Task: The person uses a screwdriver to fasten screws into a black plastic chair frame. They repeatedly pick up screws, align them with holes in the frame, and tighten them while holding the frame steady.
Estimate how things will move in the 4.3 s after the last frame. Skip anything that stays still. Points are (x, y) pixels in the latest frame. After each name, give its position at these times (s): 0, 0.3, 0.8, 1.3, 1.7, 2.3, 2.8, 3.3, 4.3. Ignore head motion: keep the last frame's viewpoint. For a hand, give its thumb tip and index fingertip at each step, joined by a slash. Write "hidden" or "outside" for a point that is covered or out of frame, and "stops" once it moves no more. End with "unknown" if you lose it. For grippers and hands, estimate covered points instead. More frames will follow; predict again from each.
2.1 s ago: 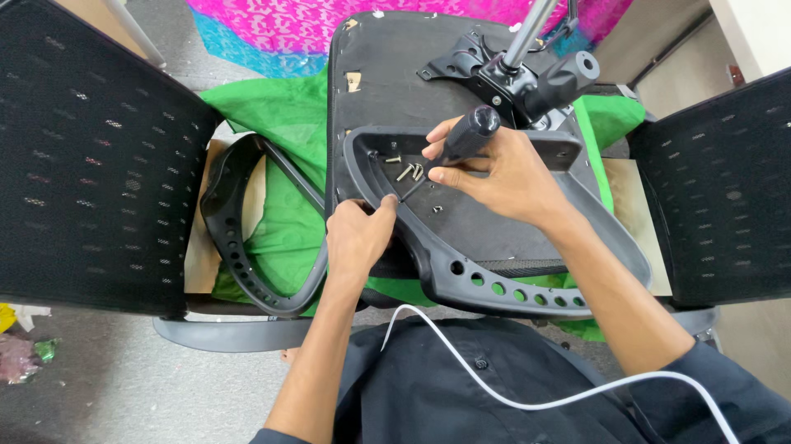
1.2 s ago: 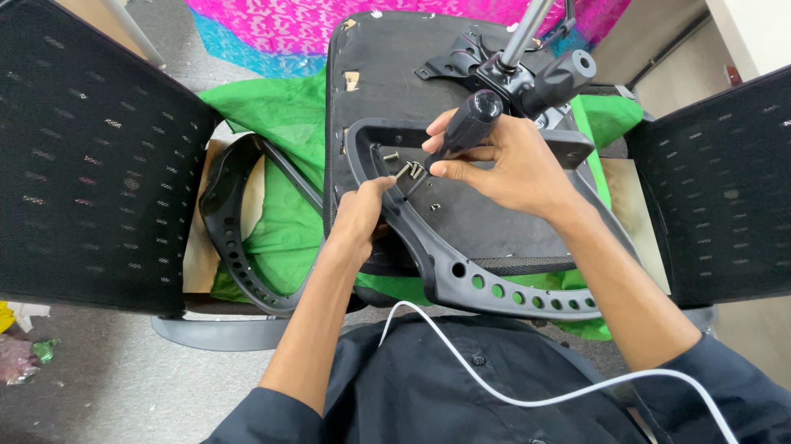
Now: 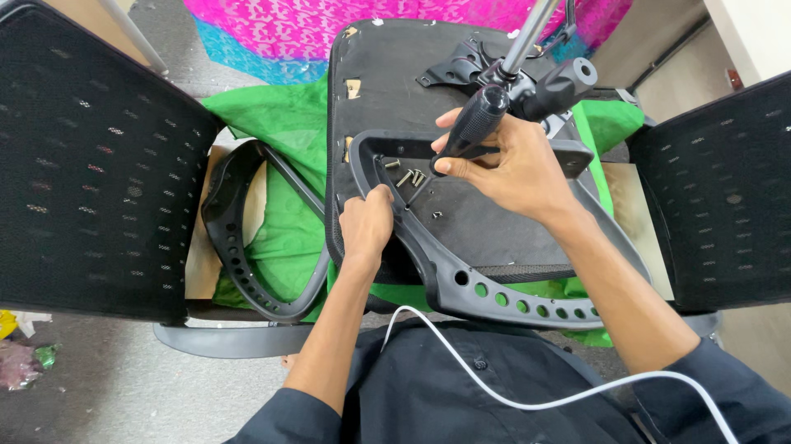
black-handled screwdriver: (465, 136) (464, 136) (464, 134) (465, 130) (443, 137) (449, 131) (437, 136) (440, 135) (442, 141)
right hand: (439, 165)/(443, 126) (439, 166)/(441, 126) (440, 166)/(442, 125) (442, 159)/(446, 121) (418, 176)/(438, 146) (424, 172)/(428, 147) (414, 175)/(438, 149) (423, 174)/(430, 146) (420, 178)/(431, 150)

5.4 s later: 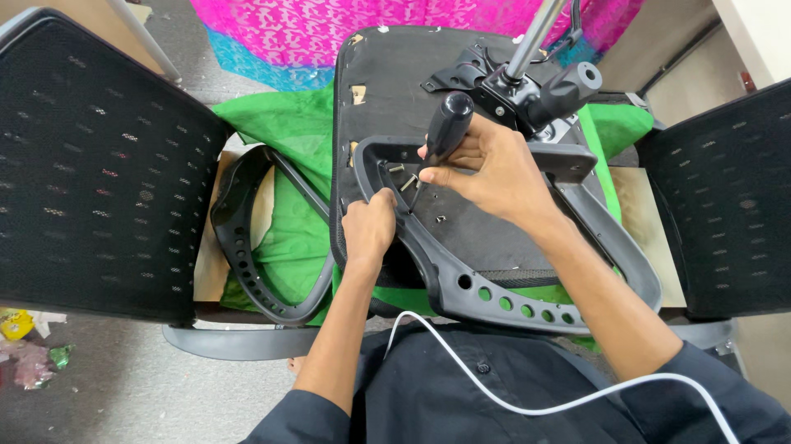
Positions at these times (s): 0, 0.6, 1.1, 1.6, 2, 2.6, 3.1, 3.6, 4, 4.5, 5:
right hand: (427, 177)/(434, 144) (429, 170)/(431, 131) (429, 174)/(438, 136) (416, 182)/(439, 148) (419, 183)/(419, 148) (413, 184)/(432, 149) (424, 176)/(426, 146) (414, 181)/(432, 146) (425, 179)/(426, 144) (418, 188)/(419, 147) (414, 186)/(426, 154)

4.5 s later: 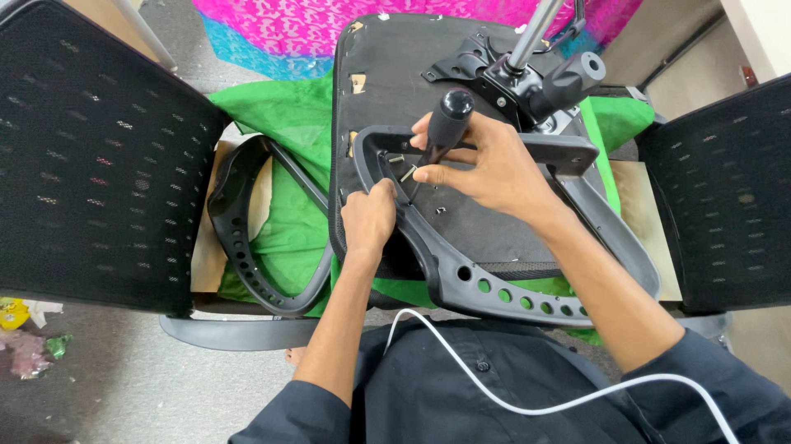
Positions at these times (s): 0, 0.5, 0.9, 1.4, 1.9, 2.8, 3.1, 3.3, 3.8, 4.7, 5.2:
right hand: (420, 177)/(422, 135) (416, 175)/(429, 143) (417, 173)/(419, 145) (423, 175)/(424, 149) (422, 175)/(434, 149) (412, 178)/(432, 154) (410, 180)/(420, 151) (421, 179)/(411, 150) (407, 176)/(415, 151) (424, 170)/(418, 147) (414, 174)/(436, 152)

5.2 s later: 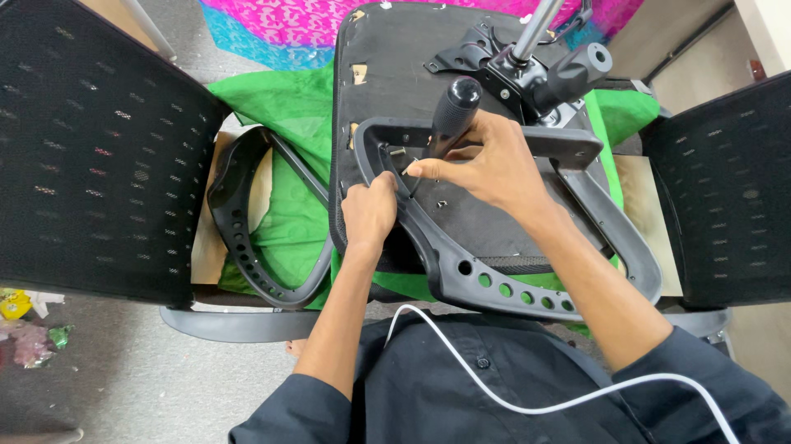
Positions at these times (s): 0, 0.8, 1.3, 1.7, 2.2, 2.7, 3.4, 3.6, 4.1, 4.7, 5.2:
black-handled screwdriver: (446, 125) (454, 135) (436, 136) (430, 127) (423, 133) (430, 135) (422, 131) (423, 128) (426, 136) (425, 133) (419, 140)
right hand: (415, 169)/(437, 146) (438, 142)/(423, 123) (417, 74)/(441, 124) (454, 70)/(421, 96) (422, 95)/(411, 114) (428, 103)/(421, 137) (429, 72)/(408, 125) (449, 74)/(408, 109) (433, 95)/(411, 130) (436, 92)/(414, 119) (418, 107)/(399, 123)

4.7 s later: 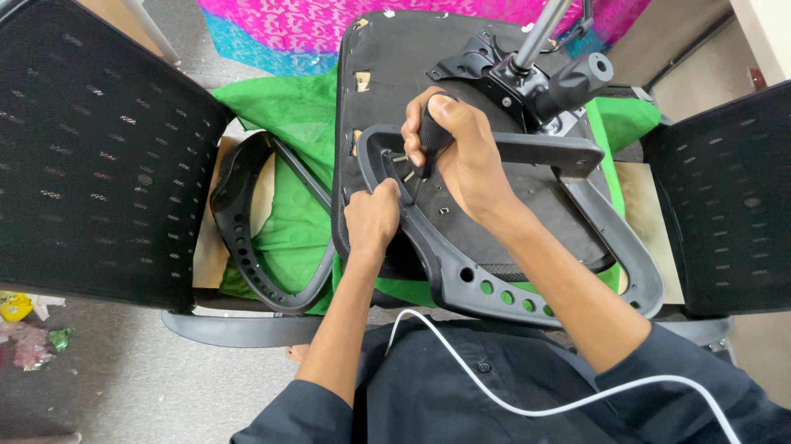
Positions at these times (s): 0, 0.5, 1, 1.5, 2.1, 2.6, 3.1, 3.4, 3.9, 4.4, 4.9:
black-handled screwdriver: (430, 141) (423, 147) (439, 138) (433, 139) (440, 138) (435, 136) (430, 137) (438, 134) (434, 149) (444, 135) (449, 131)
right hand: (441, 101)/(419, 127) (423, 116)/(404, 130) (446, 96)/(435, 143) (437, 96)/(422, 136) (468, 94)/(427, 125) (452, 93)/(426, 134) (450, 99)/(416, 119) (462, 102)/(426, 111) (441, 120)/(423, 159) (461, 92)/(439, 134) (467, 81)/(441, 130)

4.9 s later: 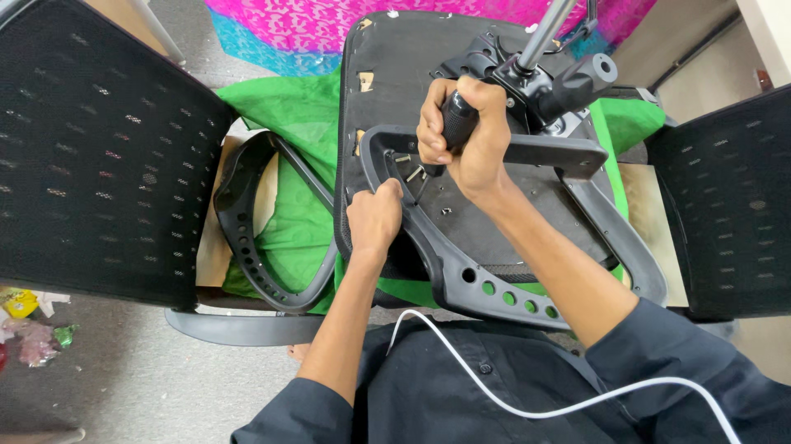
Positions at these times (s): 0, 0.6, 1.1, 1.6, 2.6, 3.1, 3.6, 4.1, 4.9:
black-handled screwdriver: (452, 130) (441, 132) (448, 130) (444, 136) (461, 126) (453, 145) (444, 129) (449, 142) (585, 189)
black plastic armrest frame with holes: (454, 269) (453, 269) (454, 267) (453, 269) (453, 268) (453, 267) (454, 266) (453, 264) (426, 242)
left hand: (393, 185)/(380, 203) (392, 187)/(381, 205) (392, 184)/(381, 202) (392, 187)/(382, 205) (393, 186)/(382, 203) (393, 184)/(379, 201) (393, 183)/(382, 200) (392, 183)/(380, 201) (371, 149)/(376, 163)
right hand: (472, 79)/(444, 129) (441, 87)/(440, 137) (468, 82)/(444, 129) (442, 98)/(425, 143) (504, 71)/(460, 107) (462, 109)/(446, 143) (449, 83)/(442, 129) (465, 104)/(442, 141) (658, 134)/(619, 157)

